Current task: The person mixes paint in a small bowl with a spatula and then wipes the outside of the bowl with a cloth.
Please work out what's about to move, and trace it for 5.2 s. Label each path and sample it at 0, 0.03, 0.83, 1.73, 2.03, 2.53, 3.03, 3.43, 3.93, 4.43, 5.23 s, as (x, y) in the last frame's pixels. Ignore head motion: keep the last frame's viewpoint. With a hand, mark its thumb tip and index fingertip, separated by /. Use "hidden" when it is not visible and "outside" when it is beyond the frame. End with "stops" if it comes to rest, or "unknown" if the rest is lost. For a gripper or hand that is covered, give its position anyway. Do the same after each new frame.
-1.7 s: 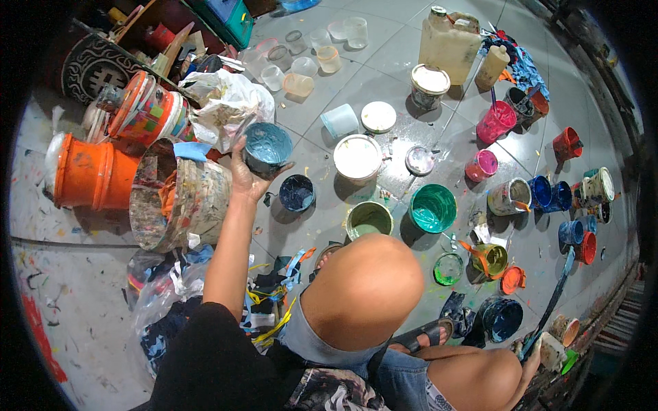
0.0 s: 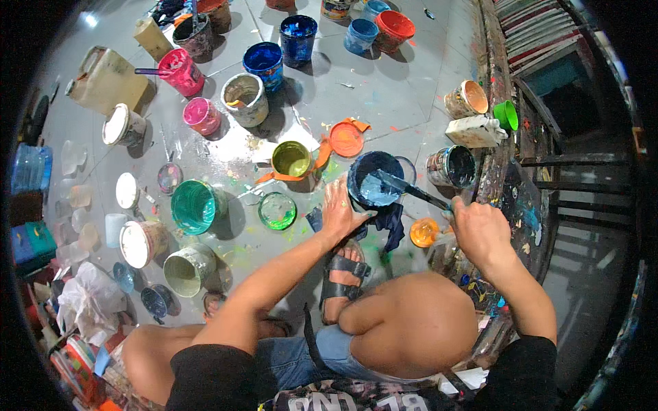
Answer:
paint-covered spatula: (413, 191) (414, 192) (417, 194) (394, 221) (388, 190) (361, 198) (389, 196) (391, 196) (393, 195) stops
paint-smeared blue tub: (375, 181) (374, 180) (371, 196) (373, 195) (366, 194) (364, 198) (373, 198) (369, 196) (375, 197) stops
left hand: (367, 211)/(344, 174) (370, 209)/(345, 172) (358, 210)/(359, 174) (365, 212)/(355, 174) (364, 211)/(352, 175) (359, 213)/(347, 181) (365, 213)/(354, 179) stops
right hand: (460, 220)/(463, 207) (461, 220)/(463, 207) (458, 219)/(457, 206) (403, 221)/(406, 237) (408, 201)/(412, 200) (380, 218)/(381, 213) (404, 215)/(407, 210) (395, 214)/(397, 208) (409, 215)/(411, 213) (398, 224)/(399, 219) (414, 205)/(418, 203)

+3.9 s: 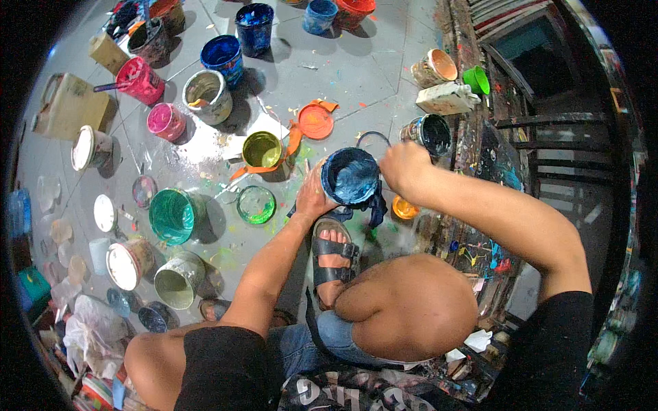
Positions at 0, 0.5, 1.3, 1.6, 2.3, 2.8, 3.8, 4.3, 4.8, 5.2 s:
paint-covered spatula: (368, 173) (369, 171) (370, 169) (368, 184) (371, 192) (372, 187) (376, 173) (372, 183) (368, 192) (364, 200)
right hand: (387, 190)/(389, 188) (378, 200)/(378, 195) (391, 179)/(394, 177) (390, 190)/(396, 188) (376, 195)/(393, 212) (389, 203)/(389, 195) (396, 192)/(394, 184) (383, 203)/(386, 200) (387, 192)/(390, 191) (383, 204)/(384, 202)

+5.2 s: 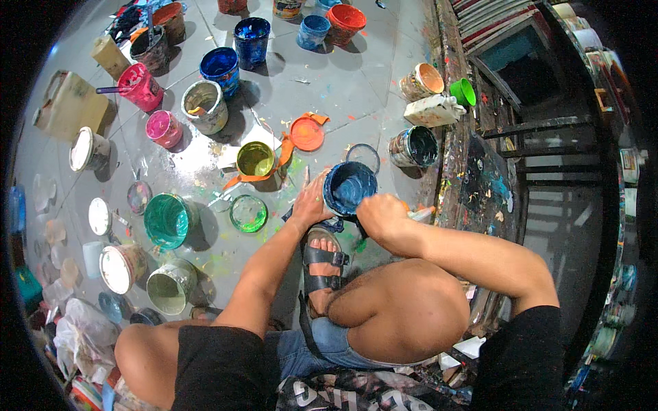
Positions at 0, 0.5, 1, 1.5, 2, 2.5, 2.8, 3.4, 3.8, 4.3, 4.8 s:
paint-covered spatula: (357, 207) (379, 195) (407, 149) (417, 106) (399, 170) (367, 159) (401, 135) (416, 86) (379, 169) (348, 151) (337, 165)
paint-smeared blue tub: (350, 188) (352, 184) (358, 139) (368, 144) (339, 139) (323, 115) (325, 122) (361, 124) (327, 132) (319, 129) (308, 135)
left hand: (341, 209)/(331, 171) (340, 210)/(331, 167) (311, 128)/(355, 121) (335, 119)/(356, 117) (289, 114)/(309, 101) (263, 111)/(297, 92) (287, 111)/(330, 109) (309, 103)/(334, 100) (262, 110)/(298, 93) (269, 121)/(306, 100) (255, 132)/(290, 110)
right hand: (375, 210)/(376, 209) (395, 204)/(412, 199) (460, 171)/(468, 162) (464, 113)/(468, 107) (418, 184)/(424, 188) (390, 171)/(401, 201) (477, 157)/(488, 147) (466, 106)/(473, 96) (411, 172)/(438, 200) (405, 159)/(407, 153) (379, 180)/(383, 172)

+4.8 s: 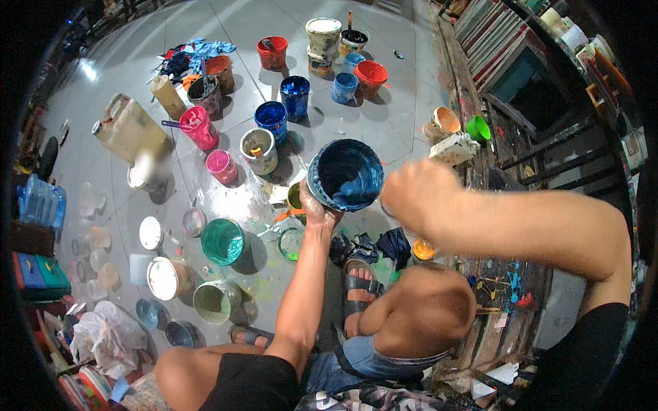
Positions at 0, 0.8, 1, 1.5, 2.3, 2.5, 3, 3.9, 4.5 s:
paint-covered spatula: (368, 191) (376, 165) (367, 192) (358, 203) (385, 201) (378, 186) (386, 194) (392, 162) (404, 169)
paint-smeared blue tub: (345, 176) (360, 181) (351, 181) (356, 189) (365, 188) (366, 188) (366, 190) (364, 181) (343, 173)
left hand: (304, 172)/(331, 156) (319, 173)/(345, 159) (316, 178)/(343, 160) (326, 181)/(352, 166) (333, 179)/(361, 166) (336, 180)/(362, 168) (331, 179)/(359, 166) (335, 175)/(359, 169) (304, 169)/(317, 156)
right hand: (399, 200)/(402, 195) (405, 173)/(409, 171) (405, 191)/(408, 189) (396, 196)/(401, 195) (415, 200)/(418, 198) (411, 191)/(413, 188) (420, 197)/(423, 195) (441, 144)/(448, 142) (431, 177)/(450, 179)

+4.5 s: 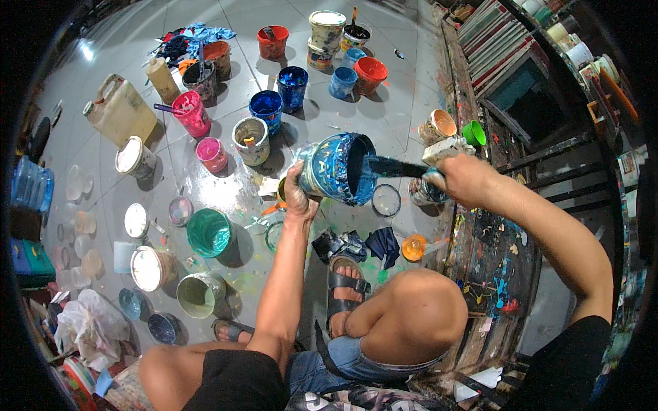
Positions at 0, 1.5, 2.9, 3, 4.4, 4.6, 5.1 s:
paint-covered spatula: (401, 169) (370, 199) (370, 184) (370, 186) (380, 164) (360, 167) (400, 179)
paint-smeared blue tub: (337, 169) (303, 160) (308, 157) (303, 158) (313, 152) (316, 153) (296, 152)
left hand: (297, 162)/(312, 150) (264, 166)/(285, 145) (264, 164)/(285, 148) (265, 164)/(286, 149) (276, 158)/(298, 143) (281, 155)/(301, 140) (258, 159)/(278, 140)
right hand: (429, 179)/(447, 182) (411, 222)/(417, 234) (404, 219)/(412, 200) (409, 219)/(416, 201) (407, 203)/(397, 223) (380, 204)/(373, 225) (437, 204)/(439, 227)

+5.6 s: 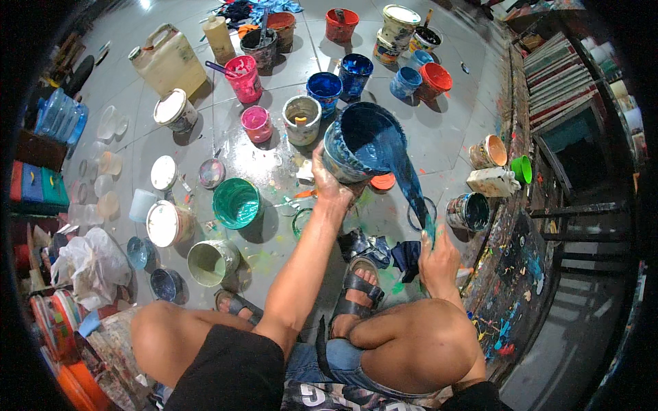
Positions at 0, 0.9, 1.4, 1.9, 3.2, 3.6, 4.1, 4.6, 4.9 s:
paint-covered spatula: (411, 190) (405, 201) (462, 204) (426, 235) (383, 241) stops
paint-smeared blue tub: (363, 142) (371, 155) (363, 152) (363, 166) (176, 110) (215, 111) (308, 106) (277, 71) (298, 80)
left hand: (323, 141)/(349, 128) (328, 143)/(351, 134) (323, 144)/(348, 132) (322, 151)/(343, 141) (179, 117)/(213, 77) (220, 121)/(250, 89) (313, 112)/(346, 98) (285, 87)/(315, 78) (284, 94)/(315, 87)
right hand: (423, 234)/(436, 226) (424, 250)/(420, 257) (478, 251)/(463, 259) (454, 271)/(446, 272) (400, 277)/(407, 280) (401, 280)/(415, 277) (429, 245)/(451, 237) (513, 184)/(533, 182) (317, 90)/(430, 40)

